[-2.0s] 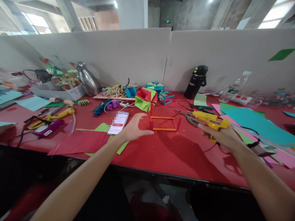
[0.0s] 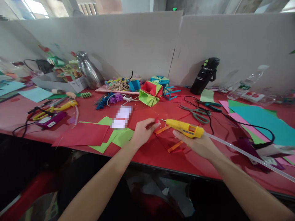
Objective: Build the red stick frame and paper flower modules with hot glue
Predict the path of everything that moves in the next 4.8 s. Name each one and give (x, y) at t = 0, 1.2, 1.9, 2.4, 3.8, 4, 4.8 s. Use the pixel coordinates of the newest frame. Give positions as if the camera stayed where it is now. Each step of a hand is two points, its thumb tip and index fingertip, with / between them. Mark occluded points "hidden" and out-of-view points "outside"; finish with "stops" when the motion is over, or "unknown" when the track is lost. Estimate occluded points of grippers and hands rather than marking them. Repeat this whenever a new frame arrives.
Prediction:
yellow hot glue gun: (187, 129) (195, 126) (214, 111) (185, 106) (176, 104) (174, 103) (172, 105)
red and orange stick frame: (170, 139) (168, 129) stops
left hand: (160, 123)/(157, 126) (165, 151)/(159, 131) (148, 108)/(149, 111) (159, 102)/(160, 104) (155, 100)/(155, 106) stops
right hand: (175, 132)/(172, 128) (181, 130)/(180, 132) (199, 112)/(200, 113) (177, 109)/(177, 111) (168, 108)/(168, 109) (167, 108)/(168, 110) (165, 109)/(167, 112)

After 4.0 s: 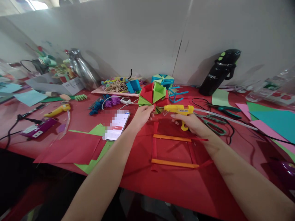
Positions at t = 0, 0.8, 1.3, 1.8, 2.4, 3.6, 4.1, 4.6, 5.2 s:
yellow hot glue gun: (181, 110) (179, 112) (179, 111) (178, 111) (183, 114) (197, 111) (205, 109) (188, 112) (186, 113)
green and red paper flower wheel: (153, 97) (152, 97) (153, 97) (152, 97) (153, 98) (157, 104) stops
left hand: (155, 106)/(155, 113) (154, 107)/(154, 114) (154, 107)/(154, 114) (153, 106)/(152, 115) (152, 106)/(152, 114) (144, 102)/(139, 90) (141, 100)/(144, 97) (138, 103)/(140, 99) (140, 103)/(142, 101)
right hand: (171, 116)/(173, 118) (169, 117)/(172, 120) (170, 118)/(173, 120) (170, 118)/(173, 122) (174, 121)/(175, 123) (184, 116)/(185, 116) (191, 113)/(191, 111) (180, 114)/(181, 116) (181, 116)/(182, 118)

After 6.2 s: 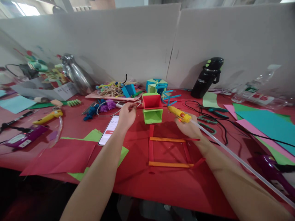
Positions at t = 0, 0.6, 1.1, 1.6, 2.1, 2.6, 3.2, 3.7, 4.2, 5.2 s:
yellow hot glue gun: (181, 115) (194, 109) (211, 109) (184, 122) (183, 120) (183, 120) (182, 121) (184, 122) (192, 119) hidden
green and red paper flower wheel: (152, 108) (152, 108) (162, 106) (163, 106) (162, 106) (162, 106) (162, 106) (162, 106) (162, 107) (159, 108)
left hand: (135, 107)/(137, 105) (138, 109)/(138, 108) (153, 112)/(153, 116) (155, 116)/(154, 120) (157, 118)/(156, 121) (148, 110)/(148, 113) (147, 109)/(147, 112) (148, 112)/(144, 99) (152, 114)/(150, 106) (152, 113)/(149, 111)
right hand: (177, 118)/(180, 121) (185, 111)/(186, 113) (196, 115)/(197, 118) (176, 130)/(173, 126) (174, 126)/(175, 129) (174, 126)/(176, 131) (174, 127)/(178, 132) (176, 129)/(177, 133) (181, 125)/(180, 126) unknown

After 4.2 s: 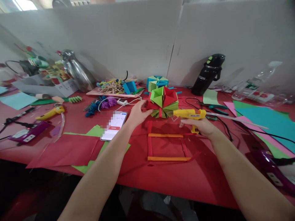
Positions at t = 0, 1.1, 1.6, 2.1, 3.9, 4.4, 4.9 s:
yellow hot glue gun: (192, 115) hidden (201, 110) (197, 113) (197, 113) (200, 112) (204, 110)
left hand: (152, 110)/(150, 102) (153, 109)/(149, 107) (153, 112)/(150, 117) (157, 112)/(153, 119) (149, 112)/(152, 105) stops

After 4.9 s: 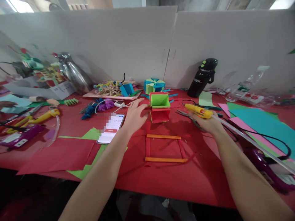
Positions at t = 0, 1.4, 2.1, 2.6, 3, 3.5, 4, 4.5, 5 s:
yellow hot glue gun: (200, 112) (192, 113) (193, 115) (189, 113) stops
right hand: (190, 113)/(191, 111) (189, 118)/(184, 113) (188, 119)/(187, 118) (179, 117)/(185, 117) (180, 117)/(186, 118) (180, 117)/(185, 117) (182, 119)/(186, 118) stops

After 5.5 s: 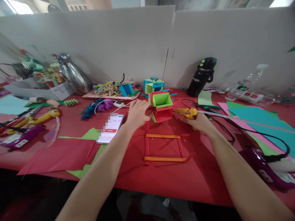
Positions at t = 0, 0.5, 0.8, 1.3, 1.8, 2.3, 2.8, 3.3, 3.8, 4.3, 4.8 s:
red and orange stick frame: (164, 147) (164, 147) (164, 147) (164, 147) (164, 147) (164, 147) (164, 147) (164, 147) (164, 147) (164, 147) (155, 168)
green and red paper flower wheel: (161, 106) (160, 105) (159, 105) (158, 104) (156, 104) (156, 103) (156, 104) (152, 105) (150, 104) (159, 96) (179, 112)
left hand: (150, 113)/(150, 110) (150, 110)/(152, 109) (150, 111)/(151, 109) (150, 110)/(151, 111) (149, 113)/(151, 111) (149, 113)/(150, 112) (147, 113)/(148, 110) (135, 107)/(138, 103) (125, 102)/(128, 98) (130, 126)/(135, 118) (137, 133)/(140, 133)
right hand: (181, 119)/(184, 116) (181, 118)/(184, 118) (185, 120)/(190, 120) (163, 116)/(166, 116) (157, 114)/(164, 120) (156, 114)/(162, 121) (153, 116)/(161, 123) (173, 103)/(172, 102) (138, 106)/(151, 92) (166, 87)/(174, 83) (217, 110)/(202, 103)

